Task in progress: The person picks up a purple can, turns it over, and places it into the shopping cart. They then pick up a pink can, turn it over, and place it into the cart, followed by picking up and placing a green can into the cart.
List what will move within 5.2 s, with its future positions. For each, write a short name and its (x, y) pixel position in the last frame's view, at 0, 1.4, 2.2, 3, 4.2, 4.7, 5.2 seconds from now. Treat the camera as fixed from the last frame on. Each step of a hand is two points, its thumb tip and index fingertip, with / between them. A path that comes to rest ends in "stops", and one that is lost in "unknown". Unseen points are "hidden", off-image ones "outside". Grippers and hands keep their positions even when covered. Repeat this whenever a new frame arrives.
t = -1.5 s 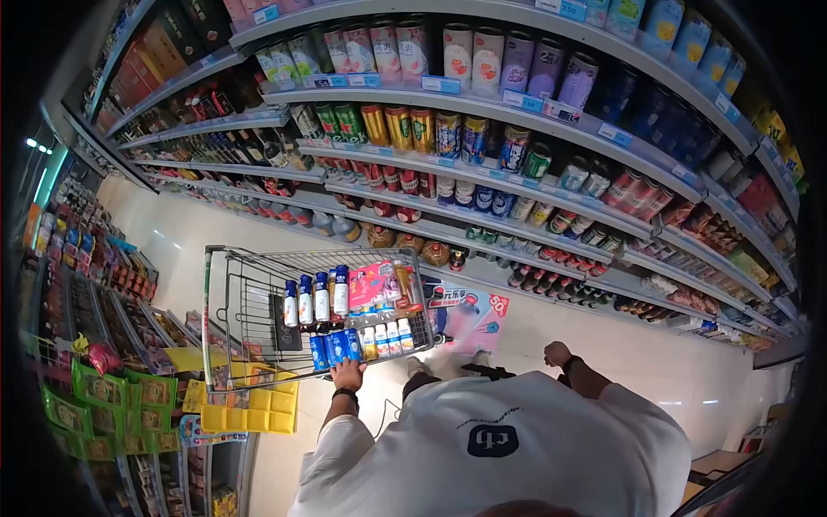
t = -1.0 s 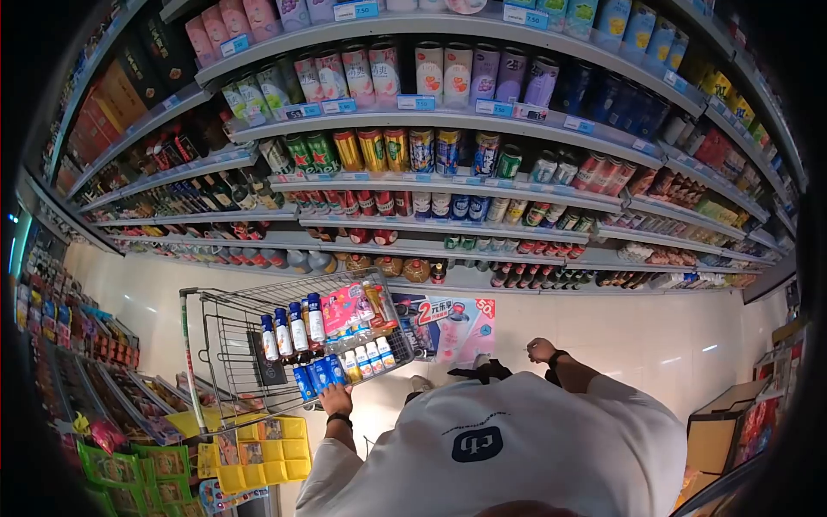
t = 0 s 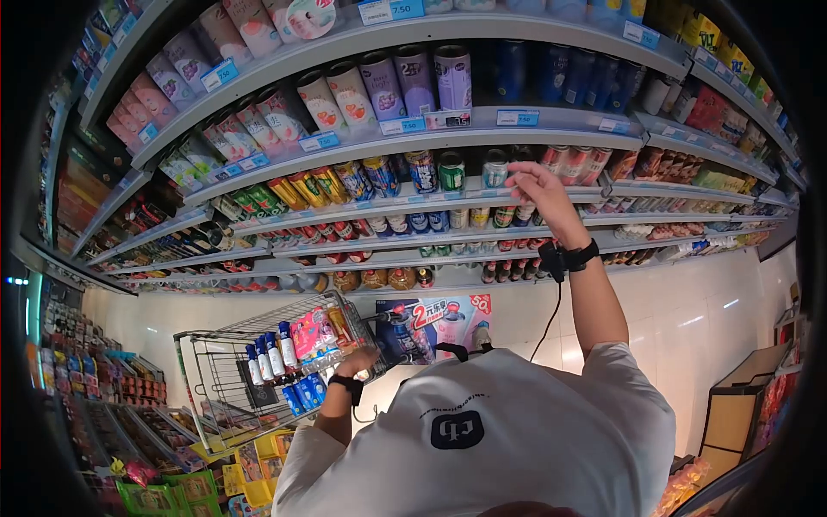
purple RIO can: (454, 79) (435, 124) (348, 229) (351, 225) (333, 245) (294, 297) (270, 318)
left hand: (378, 357)/(376, 355) (451, 150)/(406, 105) (337, 249)/(333, 229) (331, 253)/(321, 227) (310, 275)/(307, 249) (272, 332)/(268, 306) (251, 345)/(256, 325)
right hand: (520, 177)/(510, 169) (444, 140)/(455, 98) (349, 233)/(345, 220) (342, 249)/(345, 206) (337, 255)/(329, 221) (295, 309)/(290, 268) (260, 331)/(263, 292)

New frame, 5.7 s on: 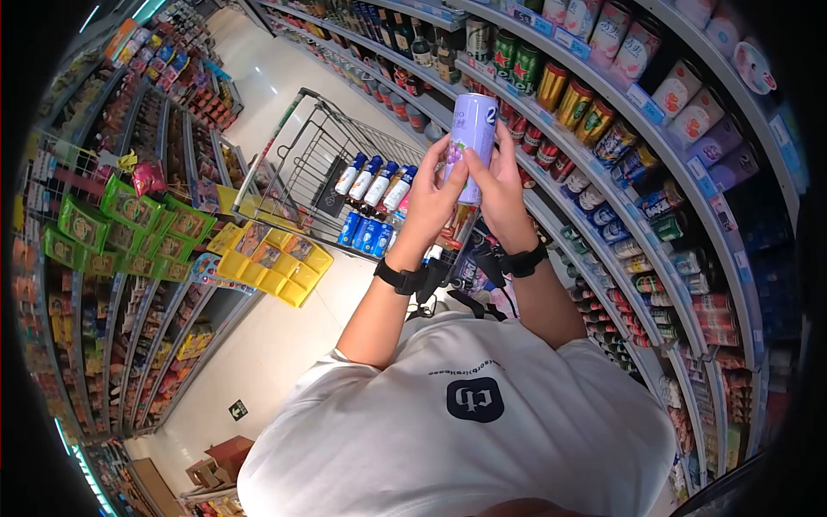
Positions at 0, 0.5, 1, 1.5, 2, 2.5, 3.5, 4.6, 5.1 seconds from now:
purple RIO can: (470, 147) (413, 148) (360, 152) (348, 188) (350, 222) (357, 232) stops
left hand: (457, 157)/(456, 138) (412, 161)/(403, 143) (368, 169)/(368, 156) (348, 190)/(351, 188) (349, 225)/(351, 226) (357, 239)/(355, 238) (359, 235)/(351, 234) (411, 237)/(406, 237) (494, 243)/(496, 245)
right hand: (473, 151)/(491, 118) (430, 141)/(433, 119) (354, 146)/(375, 130) (353, 185)/(364, 177) (352, 222)/(359, 216) (355, 228)/(361, 229) (365, 238)/(369, 243) (536, 289)/(533, 292) (594, 318)/(594, 315)

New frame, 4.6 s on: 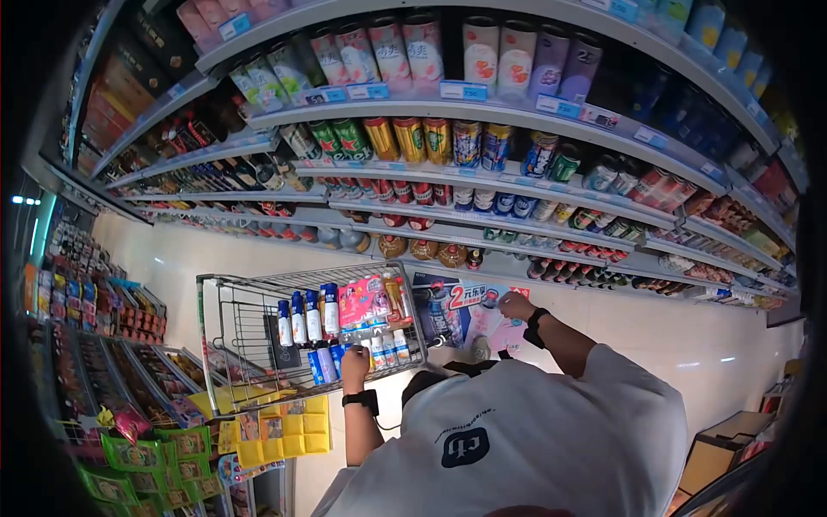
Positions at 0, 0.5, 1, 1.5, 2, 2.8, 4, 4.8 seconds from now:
purple RIO can: (579, 71) (579, 71) (579, 71) (579, 71) (583, 64) (618, 83) (483, 175) (449, 211)
left hand: (365, 348)/(362, 350) (431, 306)/(433, 305) (520, 252)/(518, 246) (617, 94)/(596, 61) (596, 87)/(579, 60) (627, 109)/(617, 59) (486, 207)/(453, 156) (421, 237)/(416, 197)
right hand: (496, 306)/(496, 309) (560, 291)/(558, 287) (611, 216)/(607, 205) (621, 87)/(621, 71) (592, 72)/(601, 52) (625, 99)/(648, 64) (516, 187)/(500, 153) (447, 237)/(455, 182)

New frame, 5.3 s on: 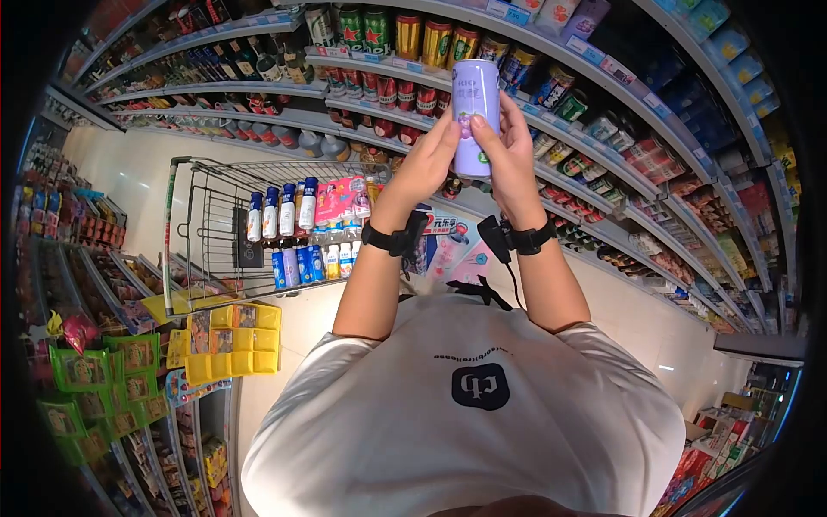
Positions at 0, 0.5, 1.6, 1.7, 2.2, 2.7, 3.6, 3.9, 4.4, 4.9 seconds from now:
purple RIO can: (476, 119) (486, 135) (366, 221) (334, 229) (258, 248) (285, 258) (306, 265) stops
left hand: (453, 120)/(461, 105) (470, 135)/(456, 103) (361, 226)/(348, 204) (336, 235)/(317, 216) (251, 251)/(262, 250) (283, 259)/(283, 266) (299, 273)/(299, 272) (300, 266)/(298, 272) (290, 259)/(289, 268) (276, 273)/(273, 277)
right hand: (476, 120)/(483, 94) (496, 136)/(488, 111) (368, 213)/(362, 200) (330, 225)/(332, 209) (260, 250)/(262, 240) (284, 259)/(291, 261) (307, 273)/(315, 267) (305, 264)/(315, 260) (307, 269)/(317, 266) (397, 257)/(398, 261)

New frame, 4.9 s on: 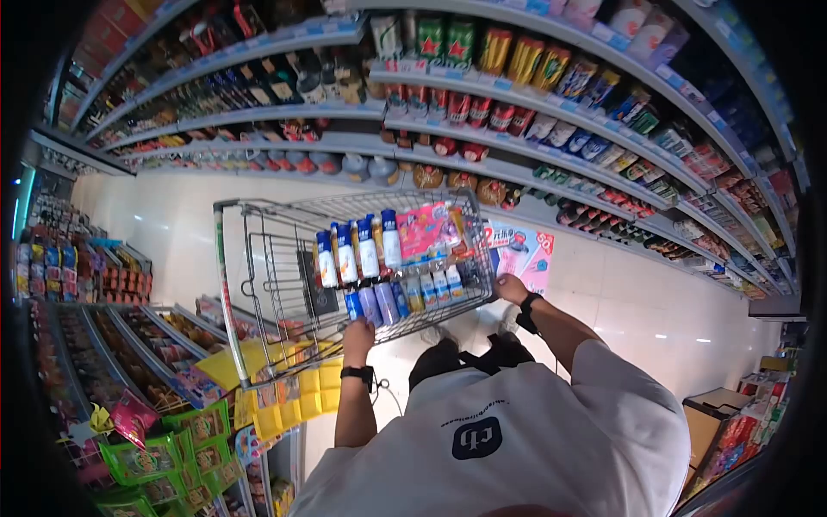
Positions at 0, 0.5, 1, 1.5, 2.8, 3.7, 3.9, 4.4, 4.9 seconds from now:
pale pink RIO can: (651, 34) (651, 34) (651, 34) (651, 34) (644, 33) (627, 110) (639, 102) (645, 98) (642, 105)
left hand: (369, 321)/(365, 325) (491, 299)/(476, 292) (522, 271)/(511, 267) (685, 177)/(683, 169) (665, 45)/(664, 23) (660, 110)/(645, 79) (673, 102)/(657, 72) (678, 100)/(660, 72) (688, 124)/(669, 96)
right hand: (494, 284)/(493, 287) (587, 310)/(587, 316) (596, 298)/(596, 302) (694, 174)/(691, 161) (677, 51)/(686, 40) (666, 104)/(659, 88) (691, 108)/(675, 85) (710, 110)/(687, 83) (707, 124)/(682, 90)

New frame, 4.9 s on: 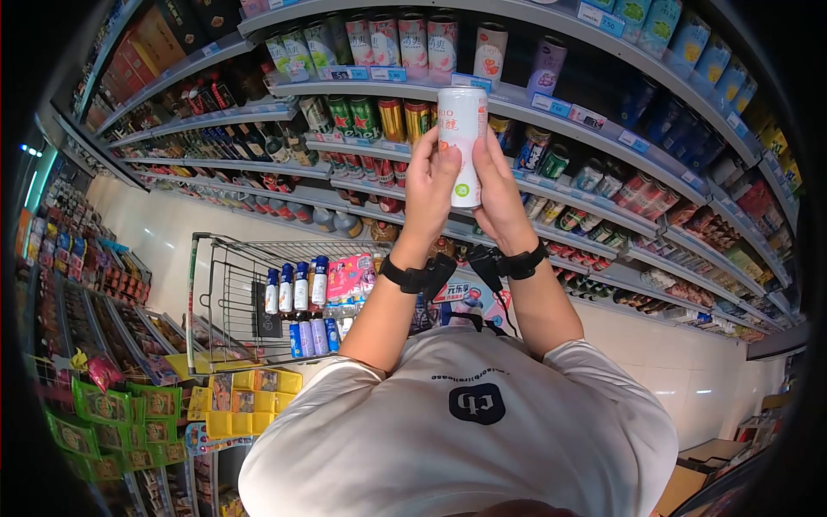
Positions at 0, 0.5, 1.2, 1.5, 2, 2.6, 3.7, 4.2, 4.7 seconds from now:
pale pink RIO can: (461, 146) (441, 188) (487, 212) (498, 252) (431, 297) (270, 365) (250, 315) (279, 327) (289, 338)
left hand: (448, 150)/(449, 128) (413, 191)/(418, 175) (475, 225)/(473, 203) (514, 273)/(500, 247) (433, 332)/(428, 305) (252, 400)/(255, 373) (241, 318)/(238, 306) (273, 319)/(278, 321) (286, 338)/(287, 343)
right hand: (481, 140)/(465, 116) (443, 195)/(435, 170) (517, 229)/(494, 199) (531, 267)/(508, 237) (453, 329)/(428, 300) (263, 399)/(252, 368) (240, 317)/(243, 302) (273, 327)/(280, 320) (285, 342)/(296, 336)

